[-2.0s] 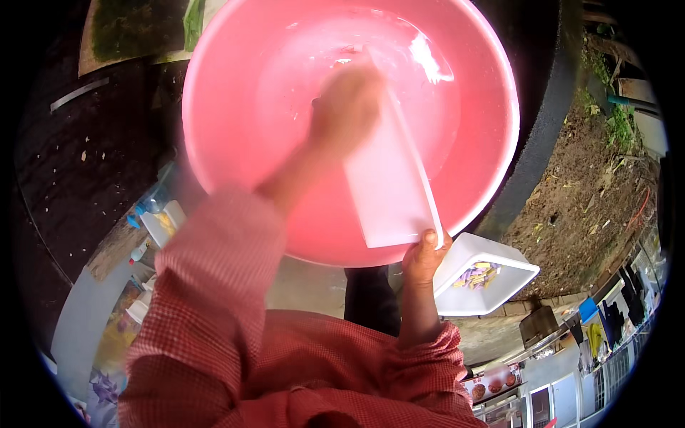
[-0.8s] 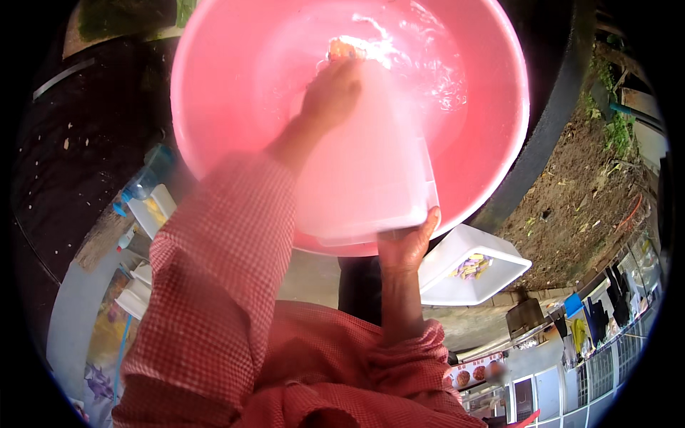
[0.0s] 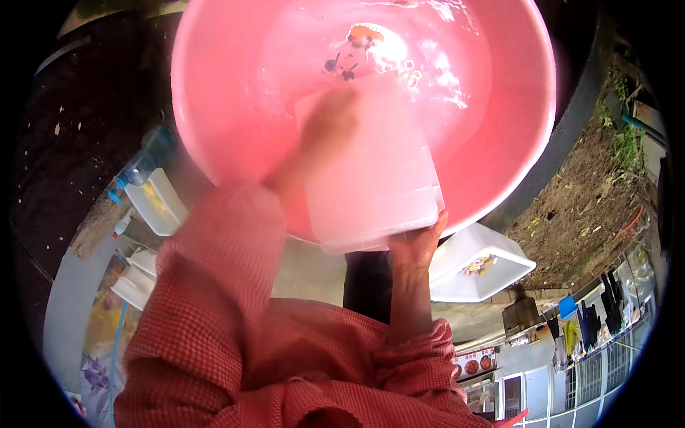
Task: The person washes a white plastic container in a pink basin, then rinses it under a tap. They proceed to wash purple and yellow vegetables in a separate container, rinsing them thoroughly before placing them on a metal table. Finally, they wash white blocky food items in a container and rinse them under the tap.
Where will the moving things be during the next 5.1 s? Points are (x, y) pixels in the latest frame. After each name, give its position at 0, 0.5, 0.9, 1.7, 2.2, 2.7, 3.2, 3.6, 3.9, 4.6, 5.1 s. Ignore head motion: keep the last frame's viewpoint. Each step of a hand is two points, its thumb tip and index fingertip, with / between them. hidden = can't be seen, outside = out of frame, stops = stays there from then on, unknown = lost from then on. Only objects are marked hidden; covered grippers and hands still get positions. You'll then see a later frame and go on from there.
translucent white plastic container: (371, 169) (379, 159) (365, 150) (369, 146) (396, 157) (287, 137) (172, 167) (172, 167) (172, 167) (364, 93) (413, 177)
pinkish-brown scrubbing sponge: hidden hidden hidden hidden hidden (242, 201) (143, 198) (141, 195) (141, 194) (200, 218) (312, 295)
left hand: (346, 122)/(355, 98) (354, 199)/(369, 174) (420, 155)/(439, 136) (413, 198)/(437, 185) (319, 145)/(349, 110) (218, 195)/(233, 173) (151, 201)/(148, 191) (128, 191)/(135, 178) (132, 190)/(136, 181) (181, 206)/(201, 192) (312, 318)/(319, 248)
right hand: (449, 213)/(424, 189) (452, 217)/(429, 190) (459, 208)/(432, 181) (475, 191)/(448, 158) (483, 185)/(468, 158) (329, 198)/(333, 193) (170, 193)/(156, 175) (115, 187)/(120, 171) (117, 184)/(120, 169) (333, 112)/(337, 106) (490, 203)/(443, 149)

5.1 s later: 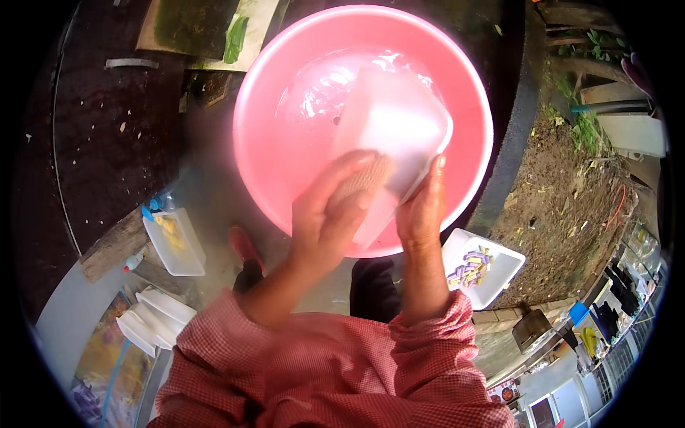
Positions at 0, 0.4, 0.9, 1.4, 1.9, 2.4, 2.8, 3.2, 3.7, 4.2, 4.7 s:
translucent white plastic container: (394, 137) (440, 139) (425, 134) (426, 154) (440, 165) (431, 158) (435, 132) (440, 126) (471, 147) (452, 133) (457, 133)
pinkish-brown scrubbing sponge: (362, 182) (408, 144) hidden hidden hidden hidden hidden hidden hidden hidden hidden
left hand: (363, 195)/(363, 157) (415, 164)/(403, 121) (501, 183)/(521, 159) (451, 214)/(471, 194) (393, 186)/(406, 170) (396, 125)/(395, 99) (452, 182)/(474, 165) (440, 189)/(460, 173) (374, 108)/(377, 107) (333, 133)/(331, 131) (426, 179)/(441, 162)
right hand: (439, 156)/(410, 143) (510, 173)/(483, 153) (505, 216)/(490, 175) (504, 231)/(480, 190) (513, 226)/(486, 190) (498, 215)/(471, 185) (463, 203)/(448, 202) (463, 204)/(446, 209) (516, 228)/(489, 192) (528, 187)/(501, 164) (505, 157)/(469, 131)

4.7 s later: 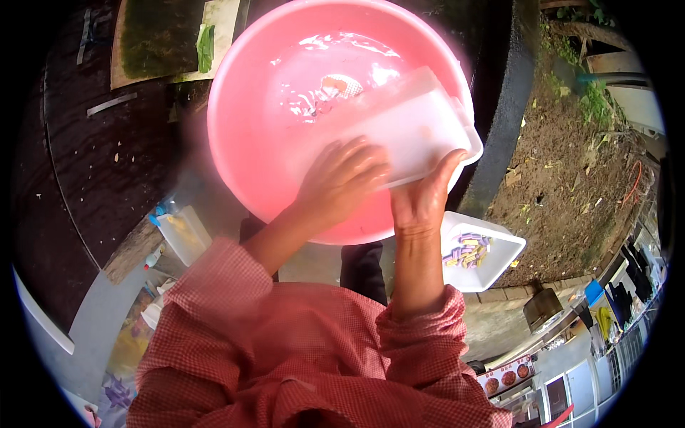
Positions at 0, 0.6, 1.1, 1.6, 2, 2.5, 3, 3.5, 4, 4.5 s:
translucent white plastic container: (396, 131) (376, 145) (389, 143) (342, 170) (369, 169) (369, 187) (366, 201) (355, 205) (345, 208) (322, 207)
pinkish-brown scrubbing sponge: hidden hidden hidden hidden hidden hidden hidden (327, 129) (326, 117) (381, 144)
left hand: (379, 176)/(392, 159) (375, 177)/(371, 142) (294, 149)/(306, 142) (288, 124)/(294, 90) (339, 221)/(341, 212) (314, 184)/(318, 178) (311, 218)/(318, 212) (324, 142)/(327, 122) (335, 131)/(341, 114) (383, 179)/(391, 164)
right hand: (468, 149)/(430, 119) (459, 173)/(434, 144) (479, 210)/(458, 167) (362, 232)/(380, 215) (355, 237)/(373, 227) (369, 258)/(376, 251) (416, 261)/(398, 244) (387, 246)/(390, 233) (383, 242)/(381, 219) (366, 227)/(367, 209)

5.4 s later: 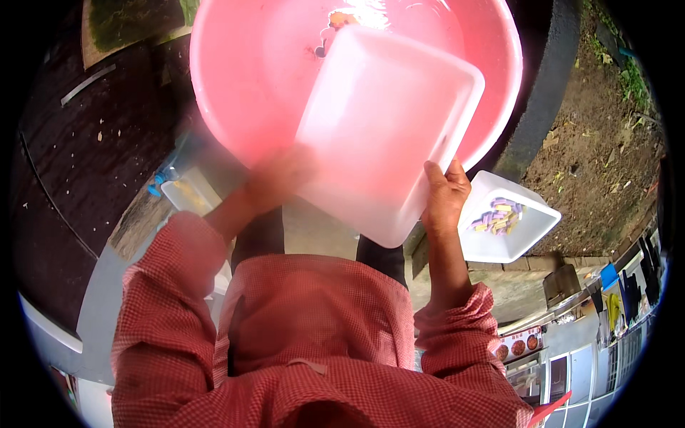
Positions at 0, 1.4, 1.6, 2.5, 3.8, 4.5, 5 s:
translucent white plastic container: (385, 134) (381, 145) (380, 158) (373, 147) (373, 135) (356, 123) (357, 167)
left hand: (302, 177)/(317, 167) (396, 166)/(402, 153) (396, 127)/(396, 120) (420, 151)/(414, 164) (352, 197)/(363, 188) (327, 189)/(338, 182) (338, 106)/(347, 99)
right hand: (428, 165)/(436, 144) (420, 181)/(430, 157) (412, 194)/(416, 171) (417, 180)/(424, 163) (416, 167)/(434, 136) (412, 131)/(411, 96) (404, 142)/(387, 113)

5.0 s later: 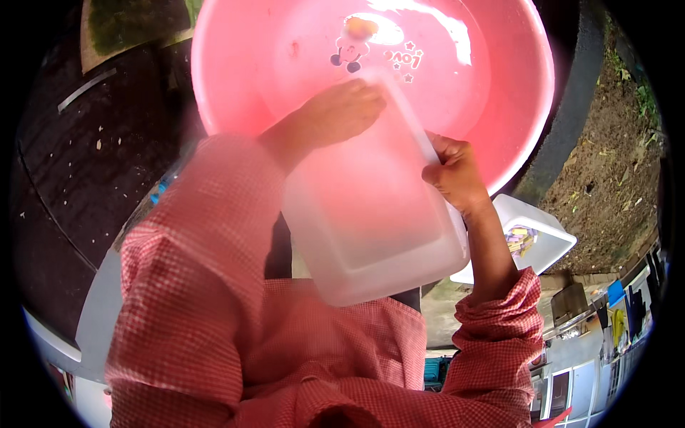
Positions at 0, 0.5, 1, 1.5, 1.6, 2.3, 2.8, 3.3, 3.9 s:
translucent white plastic container: (372, 193) (347, 180) (357, 183) (352, 180) (351, 173) (376, 145) (369, 152) (367, 138) (414, 52)
left hand: (353, 122)/(363, 115) (374, 130)/(376, 116) (389, 158)/(403, 148) (386, 147)/(403, 127) (396, 139)/(406, 124) (392, 221)/(395, 216) (386, 129)/(391, 120) (405, 141)/(420, 134) (308, 203)/(308, 175)
right hand: (425, 168)/(408, 134) (419, 182)/(409, 144) (419, 201)/(423, 160) (414, 201)/(420, 160) (415, 197)/(422, 156) (437, 170)/(451, 132) (432, 176)/(444, 141) (432, 175)/(448, 142) (433, 84)/(445, 41)

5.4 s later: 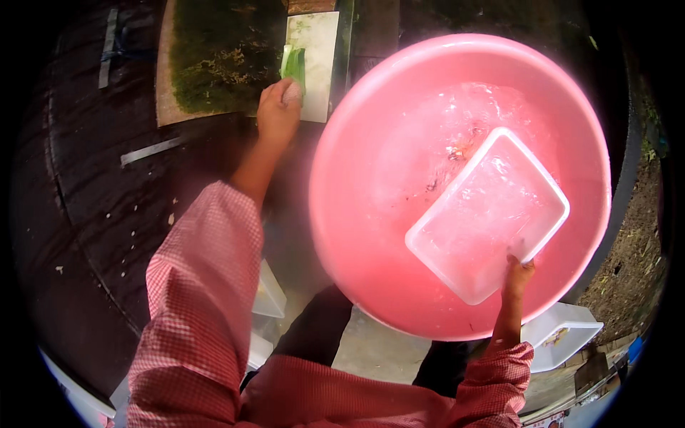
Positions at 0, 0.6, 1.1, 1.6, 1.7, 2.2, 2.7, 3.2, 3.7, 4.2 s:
translucent white plastic container: (487, 214) (493, 207) (509, 198) (489, 201) (493, 201) (480, 190) (465, 195) (456, 201) (471, 208) (484, 208)
pinkish-brown scrubbing sponge: (291, 93) (316, 97) (316, 97) hidden hidden hidden hidden hidden hidden hidden
left hand: (296, 96)/(289, 79) (416, 174)/(422, 156) (468, 278)/(480, 260) (445, 271)/(463, 258) (431, 257)/(450, 244) (465, 278)/(475, 257) (438, 249)/(443, 236) (427, 262)/(443, 246) (433, 263)/(451, 246) (414, 256)/(425, 235)
right hand: (510, 256)/(515, 247) (513, 255)/(523, 245) (521, 250)/(530, 233) (514, 241)/(519, 220) (519, 240)/(524, 219) (484, 258)/(494, 245) (485, 254)/(503, 236) (489, 256)/(508, 229) (498, 258)/(513, 246) (490, 257)/(488, 244)

